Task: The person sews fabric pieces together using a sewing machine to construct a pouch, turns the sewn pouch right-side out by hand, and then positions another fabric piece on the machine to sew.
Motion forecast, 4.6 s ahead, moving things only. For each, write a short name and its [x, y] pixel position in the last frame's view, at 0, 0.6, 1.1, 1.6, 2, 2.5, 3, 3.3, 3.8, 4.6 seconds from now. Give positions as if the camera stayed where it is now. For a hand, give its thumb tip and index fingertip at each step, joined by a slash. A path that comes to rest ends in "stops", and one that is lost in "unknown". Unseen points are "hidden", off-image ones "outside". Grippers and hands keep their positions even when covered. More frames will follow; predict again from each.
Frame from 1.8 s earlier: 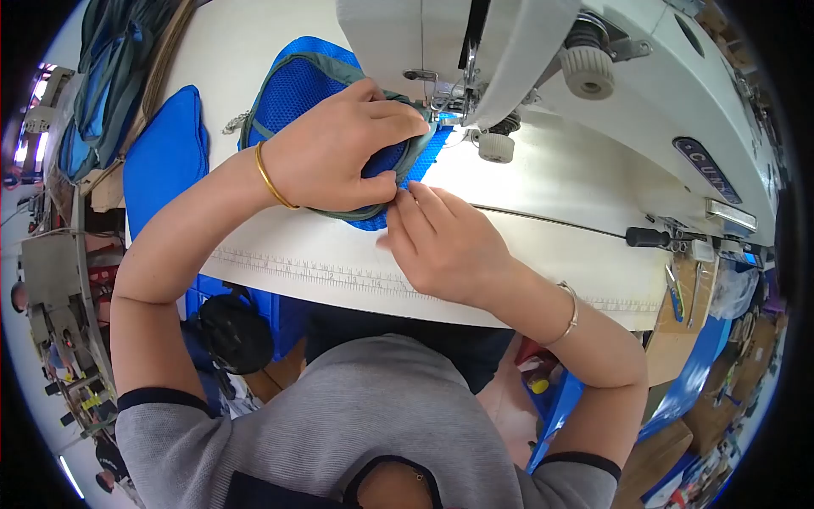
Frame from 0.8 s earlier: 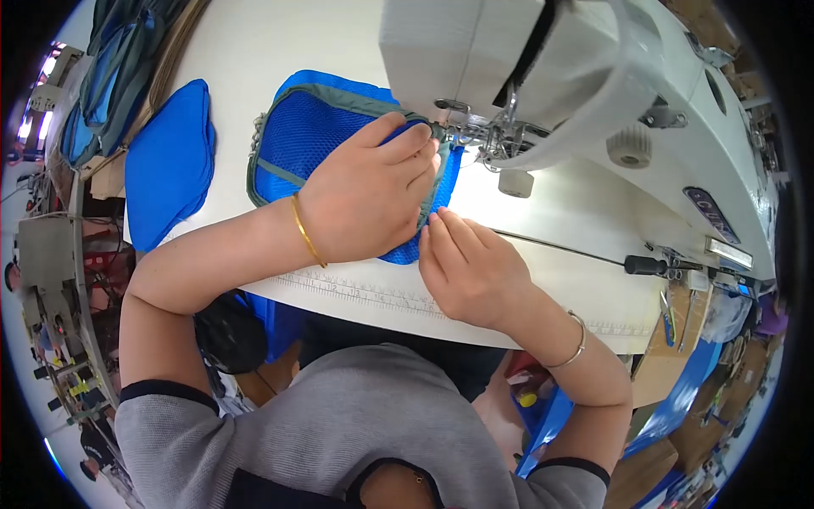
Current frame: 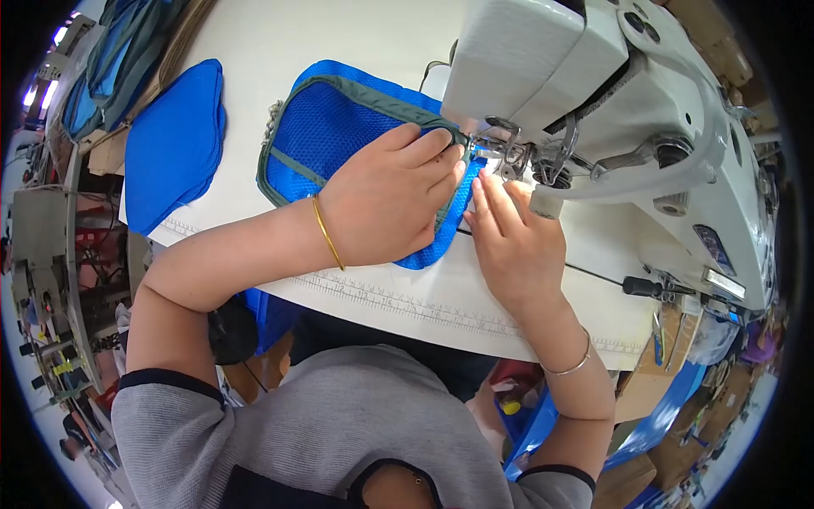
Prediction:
blue mesh pouch with gray trim and sewn back panel: [359, 155] [365, 156] [367, 156] [371, 150] [368, 147] [368, 145] [365, 140] [365, 135] [367, 122] [291, 214]
left hand: [431, 217]/[451, 169] [432, 217]/[454, 168] [438, 200]/[453, 165] [437, 216]/[447, 192] [437, 220]/[454, 189] [440, 206]/[451, 180] [445, 199]/[451, 176] [442, 189]/[448, 169] [455, 169]/[457, 150] [343, 244]/[337, 220]
right hand: [474, 220]/[479, 189] [452, 247]/[457, 219] [444, 262]/[454, 235] [453, 263]/[450, 237] [459, 253]/[453, 232] [465, 246]/[459, 221] [469, 236]/[461, 216] [472, 234]/[464, 211] [477, 210]/[473, 190] [460, 231]/[464, 211]

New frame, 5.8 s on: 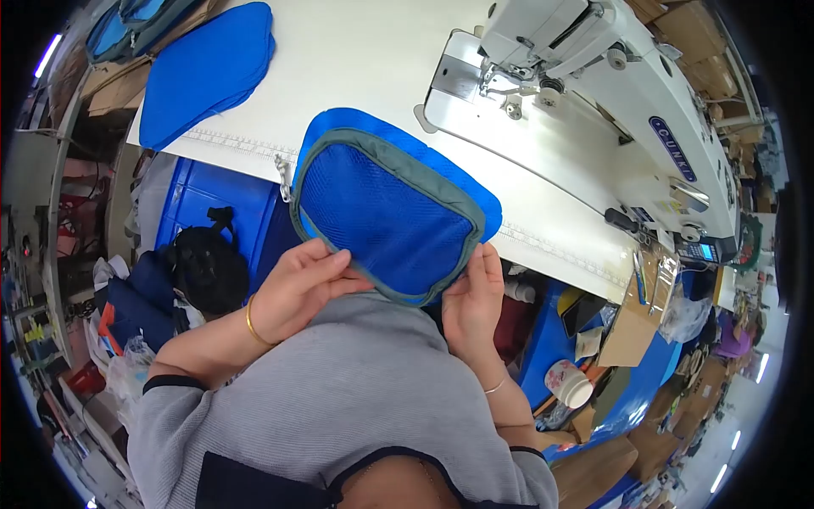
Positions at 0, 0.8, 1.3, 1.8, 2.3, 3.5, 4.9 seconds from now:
blue mesh pouch with gray trim and sewn back panel: [392, 210] [419, 205] [409, 189] [410, 218] [434, 204] [399, 215] [420, 232]
left hand: [339, 257]/[359, 245] [338, 171]/[423, 189] [307, 163]/[390, 153] [412, 205]/[398, 180] [348, 228]/[362, 221] [369, 250]/[377, 248] [366, 224]/[382, 209]
right hand: [477, 245]/[466, 238] [387, 305]/[391, 270] [476, 264]/[451, 255] [498, 238]/[488, 220] [514, 249]/[530, 223] [412, 137]/[424, 139] [446, 202]/[455, 171]

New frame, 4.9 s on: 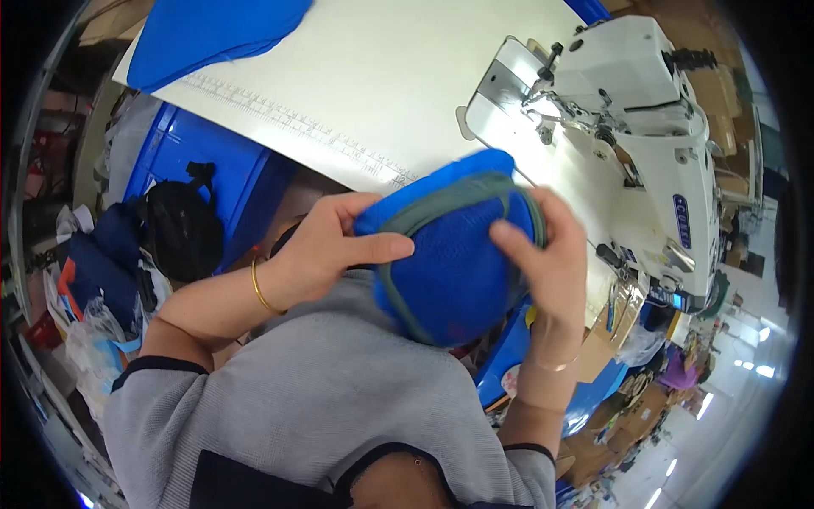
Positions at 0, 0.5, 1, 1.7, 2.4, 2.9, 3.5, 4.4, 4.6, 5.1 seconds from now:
blue mesh pouch with gray trim and sewn back panel: [455, 252] [448, 217] [453, 224] [461, 255] [454, 246] [458, 244] [429, 195] hidden hidden hidden
left hand: [406, 237]/[416, 217] [389, 251]/[396, 228] [373, 220]/[391, 221] [388, 230]/[402, 210] [377, 184]/[393, 182] [402, 171]/[404, 154] [408, 87]/[401, 79] outside [675, 405]/[621, 392] unknown
right hand: [489, 227]/[498, 194] [469, 197]/[485, 137] [541, 263]/[558, 232] [487, 270]/[482, 259] [535, 249]/[545, 229] [555, 227]/[548, 212] outside [553, 310]/[565, 334] [547, 304]/[562, 329] [545, 309]/[555, 328]

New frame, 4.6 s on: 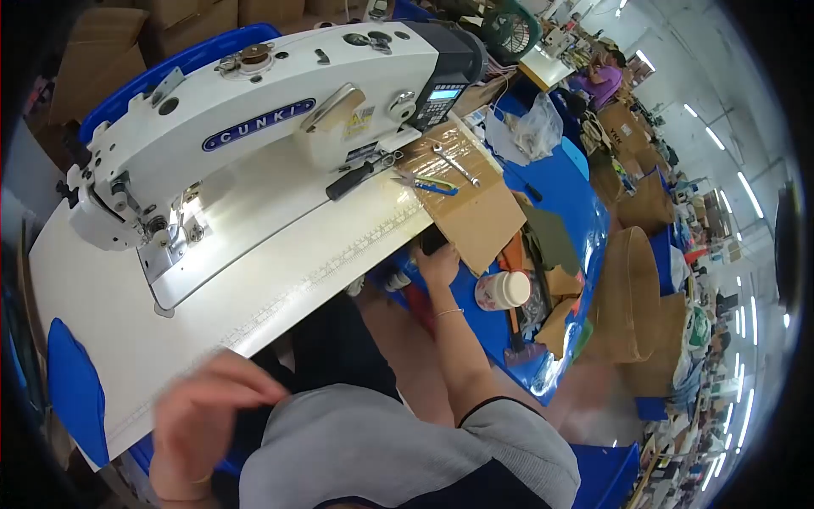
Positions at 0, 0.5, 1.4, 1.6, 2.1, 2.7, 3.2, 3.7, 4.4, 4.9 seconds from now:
flat blue rounded fabric panel: [76, 388] [76, 388] [76, 388] [76, 388] [76, 388] [76, 388] [76, 388] [73, 396] [74, 384] [142, 338]
right hand: [410, 245]/[450, 233] [419, 245]/[449, 238] [416, 248]/[457, 244] [415, 251]/[459, 244] [436, 263]/[460, 263] [308, 337]/[307, 314] [235, 386]/[219, 372] [229, 378]/[212, 371] [238, 368]/[224, 362] [204, 380]/[180, 354]

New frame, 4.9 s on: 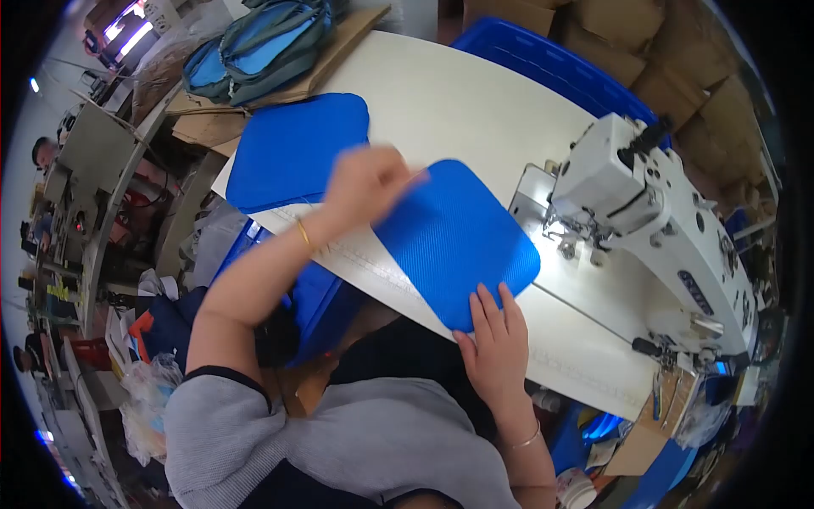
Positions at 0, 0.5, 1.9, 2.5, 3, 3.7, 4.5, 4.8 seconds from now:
flat blue rounded fabric panel: [458, 244] [502, 273] [473, 277] [494, 269] [488, 275] stops
blue mesh pouch shell with gray sides: hidden [258, 4] [439, 342] [432, 324] [479, 348] [470, 388] [464, 395] [462, 394]
left hand: [418, 177]/[393, 183] [236, 10]/[233, 14] [426, 278]/[410, 291] [430, 255]/[417, 264] [429, 285]/[419, 289] [476, 371]/[479, 358] [450, 396]/[470, 378] [458, 386]/[465, 377]
right hand: [458, 332]/[474, 298] [512, 351]/[520, 332] [583, 256]/[573, 239] [517, 309]/[542, 281] [511, 379]/[507, 367] [495, 414]/[519, 372] [477, 414]/[494, 384] [475, 412]/[492, 389]

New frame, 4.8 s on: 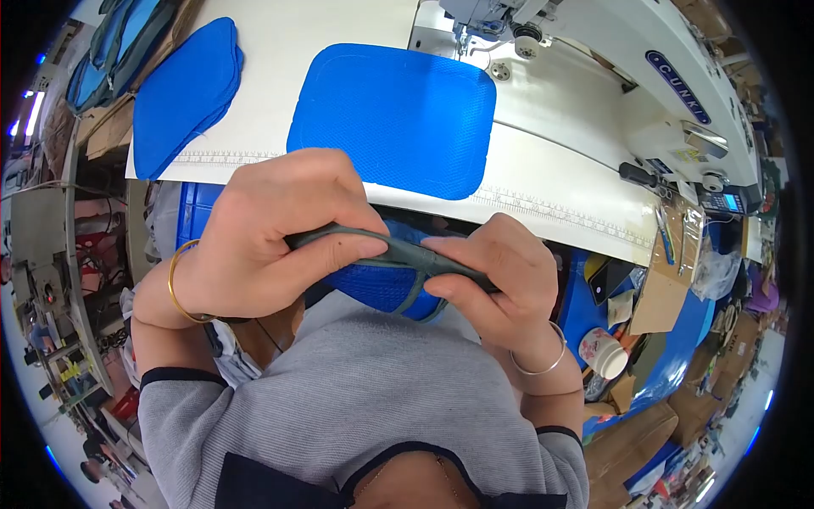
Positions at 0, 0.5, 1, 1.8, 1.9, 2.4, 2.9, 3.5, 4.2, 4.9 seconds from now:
flat blue rounded fabric panel: [394, 120] [394, 120] [394, 120] [394, 120] [394, 120] [394, 120] [394, 120] [433, 112] [405, 92] [403, 83]
blue mesh pouch shell with gray sides: [384, 265] [376, 256] [369, 241] [328, 31] [330, 33] [327, 56] [338, 79] [342, 91] [320, 42] [352, 48]
left hand: [368, 254]/[371, 237] [375, 199]/[378, 208] [386, 212]/[364, 177] [349, 96]/[368, 58] [350, 88]/[368, 56] [364, 110]/[376, 83] [391, 138]/[401, 117] [419, 157]/[430, 129] [376, 100]/[387, 72] [406, 112]/[419, 84]
right hand: [419, 287]/[431, 248] [434, 254]/[428, 228] [435, 237]/[423, 221] [392, 45]/[369, 56] [393, 45]/[372, 55] [418, 55]/[393, 72] [410, 52]/[399, 66] [433, 108]/[444, 86] [445, 157]/[446, 118] [463, 159]/[460, 128]

